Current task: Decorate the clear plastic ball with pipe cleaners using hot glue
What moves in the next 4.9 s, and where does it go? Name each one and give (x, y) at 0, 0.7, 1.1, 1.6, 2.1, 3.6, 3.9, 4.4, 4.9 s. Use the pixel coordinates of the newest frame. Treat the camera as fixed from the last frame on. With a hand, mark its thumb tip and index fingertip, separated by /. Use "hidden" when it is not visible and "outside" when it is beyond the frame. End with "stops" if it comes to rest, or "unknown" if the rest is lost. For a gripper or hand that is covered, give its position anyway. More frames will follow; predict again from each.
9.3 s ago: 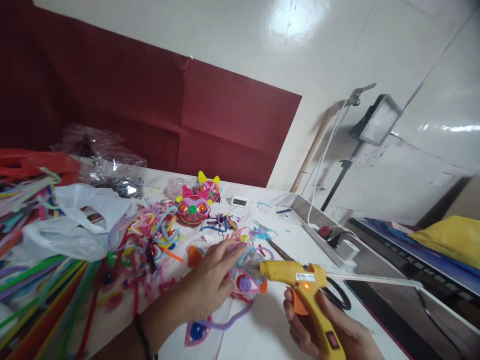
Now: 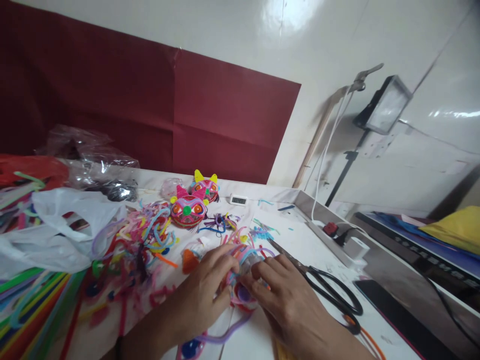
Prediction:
clear plastic ball decorated with pipe cleaners: (245, 273) (243, 273) (243, 273) (247, 274) (250, 276) (250, 286) stops
left hand: (220, 285)/(240, 275) (229, 273)/(236, 246) (229, 276)/(234, 245) (228, 275)/(238, 260) (231, 274)/(235, 259) (236, 276)/(231, 260) (234, 275)/(231, 261) (232, 278)/(232, 264) (232, 280)/(231, 265)
right hand: (253, 286)/(241, 285) (254, 293)/(241, 286) (255, 294)/(242, 288) (255, 299)/(242, 289) (277, 283)/(268, 252) (288, 300)/(269, 263) (287, 302)/(265, 264) (283, 300)/(262, 266) (292, 280)/(274, 257)

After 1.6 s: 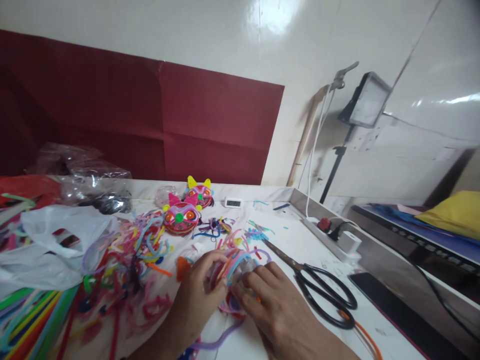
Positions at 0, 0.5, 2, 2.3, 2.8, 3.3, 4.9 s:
clear plastic ball decorated with pipe cleaners: (236, 278) (241, 280) (241, 290) (240, 290) (240, 291) (242, 292) (245, 297)
left hand: (219, 281)/(229, 264) (223, 279)/(226, 264) (226, 281)/(222, 265) (224, 281)/(222, 266) (221, 284)/(223, 269) (222, 285)/(222, 270) (228, 294)/(228, 275)
right hand: (242, 303)/(231, 294) (268, 285)/(259, 254) (279, 301)/(259, 266) (278, 303)/(256, 266) (276, 301)/(254, 269) (283, 281)/(265, 259) unknown

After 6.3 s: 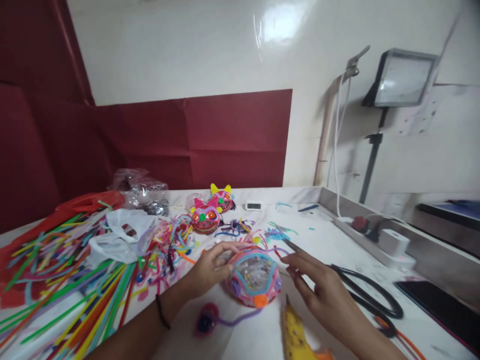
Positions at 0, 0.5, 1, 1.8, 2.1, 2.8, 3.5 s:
clear plastic ball decorated with pipe cleaners: (253, 277) (255, 275) (253, 276) (254, 278) (254, 279) (251, 267) (249, 266)
left hand: (237, 269)/(238, 257) (236, 265)/(238, 256) (237, 267)/(237, 256) (237, 268)/(239, 257) (234, 264)/(240, 257) (255, 296)/(241, 242) (245, 269)/(239, 237)
right hand: (293, 268)/(279, 263) (294, 273)/(277, 268) (292, 274)/(275, 272) (289, 274)/(275, 272) (288, 274)/(274, 273) (300, 260)/(285, 255) (323, 244)/(309, 239)

